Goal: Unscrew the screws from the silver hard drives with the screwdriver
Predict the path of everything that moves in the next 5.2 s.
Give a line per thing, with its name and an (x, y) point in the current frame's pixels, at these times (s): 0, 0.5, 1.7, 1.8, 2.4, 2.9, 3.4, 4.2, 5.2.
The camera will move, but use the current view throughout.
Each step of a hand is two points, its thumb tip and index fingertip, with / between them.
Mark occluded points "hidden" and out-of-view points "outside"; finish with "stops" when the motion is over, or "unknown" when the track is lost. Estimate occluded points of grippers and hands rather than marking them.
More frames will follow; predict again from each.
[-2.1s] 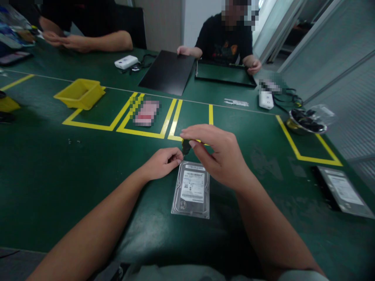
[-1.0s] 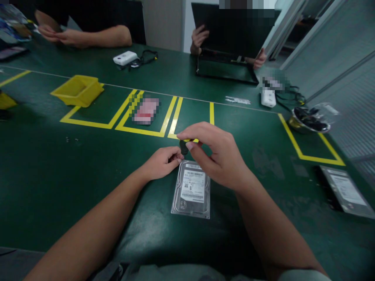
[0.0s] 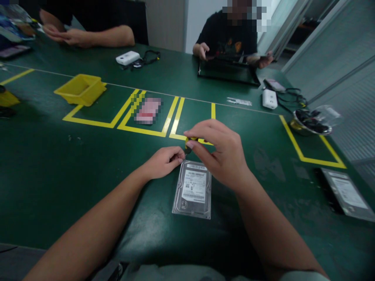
right hand: (191, 142)/(185, 138) (197, 143)/(184, 137) (196, 141)/(186, 139) (196, 142)/(185, 139) (197, 143)/(187, 139) (196, 144)/(186, 137) (205, 142)/(189, 137) (203, 143)/(188, 139) (189, 148)/(179, 135)

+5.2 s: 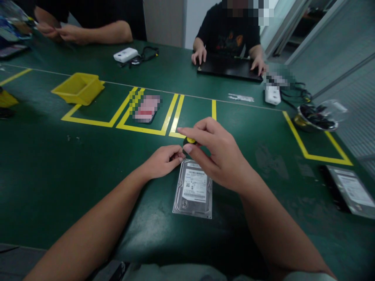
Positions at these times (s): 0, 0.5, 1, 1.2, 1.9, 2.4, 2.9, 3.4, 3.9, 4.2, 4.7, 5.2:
black and yellow screwdriver: (187, 143) (189, 143) (191, 145) (190, 146) (191, 144) (191, 146) (196, 143) (194, 140) (190, 141) stops
right hand: (188, 147)/(177, 134) (198, 142)/(187, 136) (195, 141)/(189, 138) (198, 142)/(188, 139) (205, 141)/(186, 134) (196, 143)/(191, 135) (185, 142)/(201, 143) (190, 140)/(194, 139) (186, 144)/(187, 139) (185, 147)/(185, 140) (185, 146)/(186, 138) (189, 143)/(183, 132)

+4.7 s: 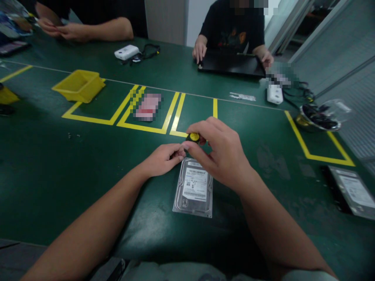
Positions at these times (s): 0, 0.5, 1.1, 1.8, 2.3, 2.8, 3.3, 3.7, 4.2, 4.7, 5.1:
black and yellow screwdriver: (191, 140) (189, 140) (188, 141) (187, 141) (186, 142) (187, 142) (185, 143) (186, 143) (185, 143) (183, 144) (187, 141)
right hand: (186, 144)/(187, 136) (190, 141)/(184, 130) (192, 143)/(181, 130) (190, 145)/(180, 132) (188, 148)/(179, 134) (187, 148)/(178, 135) (185, 151)/(175, 135) (184, 151)/(175, 133) (184, 150)/(174, 135) (182, 151)/(173, 134) (185, 145)/(179, 132)

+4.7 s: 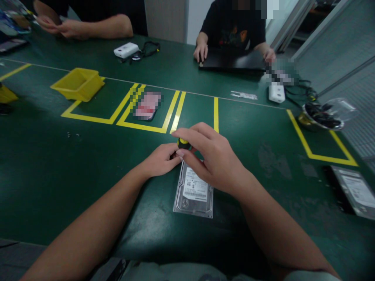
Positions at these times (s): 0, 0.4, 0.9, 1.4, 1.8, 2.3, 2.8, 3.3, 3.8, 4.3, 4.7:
black and yellow screwdriver: (183, 144) (187, 142) (188, 142) (191, 142) (189, 143) (189, 142) (189, 142) (183, 145) (181, 145) (184, 143) (184, 143)
right hand: (183, 151)/(173, 134) (186, 146)/(179, 132) (193, 142)/(183, 136) (198, 137)/(188, 135) (197, 141)/(185, 136) (201, 140)/(186, 137) (204, 141)/(185, 137) (194, 146)/(174, 137) (190, 147)/(172, 136) (191, 145)/(176, 135) (192, 145)/(179, 136)

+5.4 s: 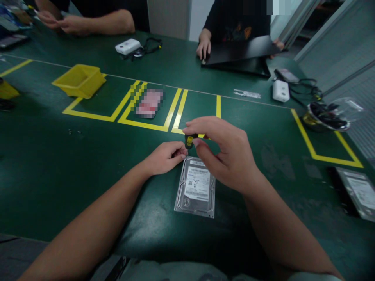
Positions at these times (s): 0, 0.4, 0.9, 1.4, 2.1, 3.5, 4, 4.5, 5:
right hand: (201, 142)/(184, 135) (200, 143)/(183, 136) (199, 144)/(181, 137) (199, 144)/(180, 137) (196, 142)/(185, 132) (200, 139)/(192, 132) (196, 139)/(189, 132) (205, 140)/(184, 132) (198, 140)/(187, 131)

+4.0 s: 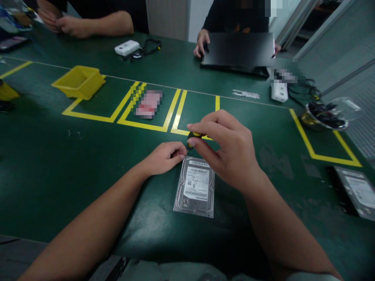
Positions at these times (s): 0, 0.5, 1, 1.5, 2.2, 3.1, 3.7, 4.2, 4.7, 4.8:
black and yellow screwdriver: (192, 140) (189, 141) (190, 140) (190, 139) (196, 137) (185, 149) (184, 151) (184, 151) (190, 147) (205, 141)
right hand: (194, 139)/(188, 132) (203, 140)/(182, 132) (196, 140)/(185, 131) (197, 144)/(183, 129) (203, 142)/(193, 126) (187, 154)/(179, 141) (185, 157)/(176, 149) (185, 156)/(176, 149) (194, 151)/(184, 139) (208, 142)/(202, 131)

